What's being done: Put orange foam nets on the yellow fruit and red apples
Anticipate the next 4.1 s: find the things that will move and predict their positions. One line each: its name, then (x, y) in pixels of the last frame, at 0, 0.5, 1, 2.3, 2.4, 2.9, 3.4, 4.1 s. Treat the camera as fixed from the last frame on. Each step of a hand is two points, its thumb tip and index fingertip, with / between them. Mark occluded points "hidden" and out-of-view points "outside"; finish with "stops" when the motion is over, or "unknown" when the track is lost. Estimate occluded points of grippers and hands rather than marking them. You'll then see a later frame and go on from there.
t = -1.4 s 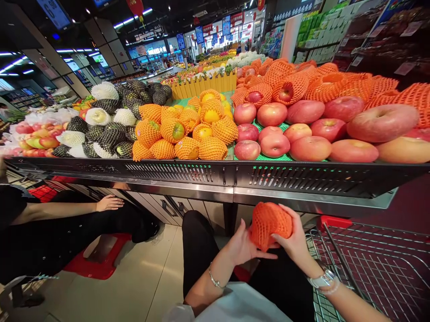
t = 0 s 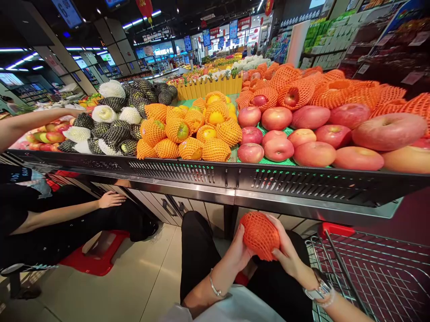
apple in orange foam net: (259, 235) (257, 231) (252, 232) (259, 229) (260, 226) (242, 219) (261, 230) (240, 78)
left hand: (242, 224)/(256, 223) (236, 220)/(243, 221) (228, 217)/(234, 225) (236, 221)/(234, 216) (250, 233)/(245, 215) (230, 221)/(234, 211) (241, 252)/(255, 217) (223, 218)/(228, 216)
right hand: (271, 247)/(265, 218) (265, 252)/(268, 214) (265, 248)/(258, 217) (271, 232)/(257, 224) (269, 232)/(259, 215) (261, 236)/(262, 212) (257, 247)/(277, 219) (236, 96)/(240, 68)

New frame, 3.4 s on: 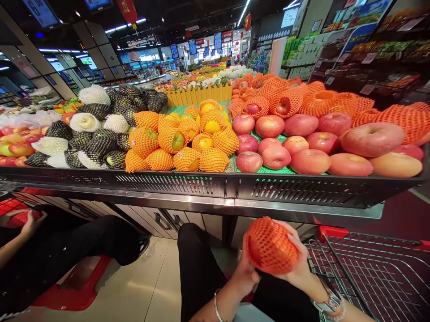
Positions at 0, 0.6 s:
apple in orange foam net: (271, 246) (234, 87)
left hand: (254, 276)/(260, 229) (223, 230)/(228, 226)
right hand: (267, 265)/(287, 233) (231, 104)/(234, 77)

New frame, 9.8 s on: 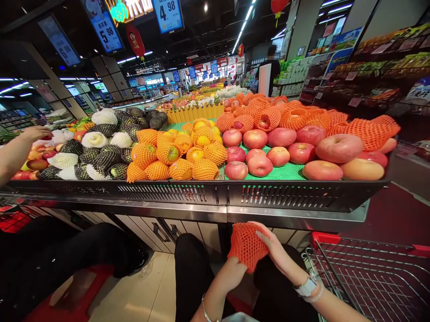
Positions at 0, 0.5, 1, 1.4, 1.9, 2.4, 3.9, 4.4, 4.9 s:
apple in orange foam net: (248, 245) (254, 239) (244, 244) (246, 251) (250, 228) (236, 106) (238, 109) stops
right hand: (255, 230)/(248, 223) (265, 229)/(257, 220) (255, 248)/(247, 228) (250, 262)/(244, 228) (246, 244)/(254, 213) (229, 105)/(249, 100) unknown

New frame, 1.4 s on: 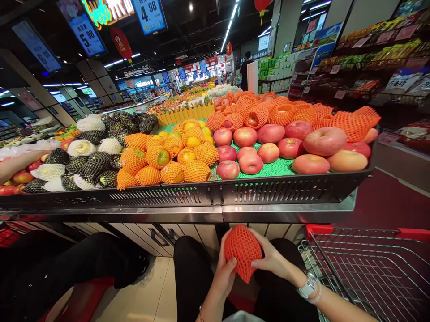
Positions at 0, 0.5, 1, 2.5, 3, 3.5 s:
apple in orange foam net: (243, 250) (244, 227) (224, 106) (227, 109) stops
left hand: (235, 256)/(230, 230) (208, 253)/(216, 222) (180, 248)/(176, 242) (203, 248)/(206, 242) (205, 245)/(210, 243) (228, 242)/(232, 234)
right hand: (246, 262)/(240, 227) (241, 244)/(247, 212) (217, 105)/(237, 99) unknown

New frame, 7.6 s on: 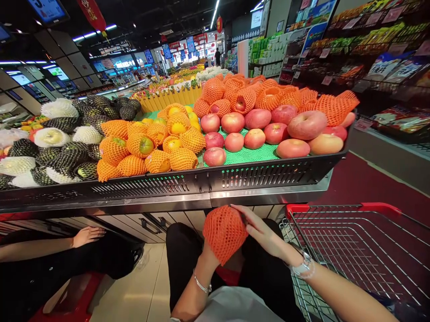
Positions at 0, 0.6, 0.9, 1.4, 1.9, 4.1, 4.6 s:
orange foam net: (225, 233) (232, 228) (235, 230) (237, 215) (238, 225) hidden hidden
red apple: (228, 229) (235, 225) (238, 227) (239, 215) (238, 224) hidden hidden
right hand: (242, 222)/(233, 206) (241, 227)/(235, 204) (247, 224)/(235, 207) (246, 212)/(243, 197) (245, 222)/(245, 217) unknown

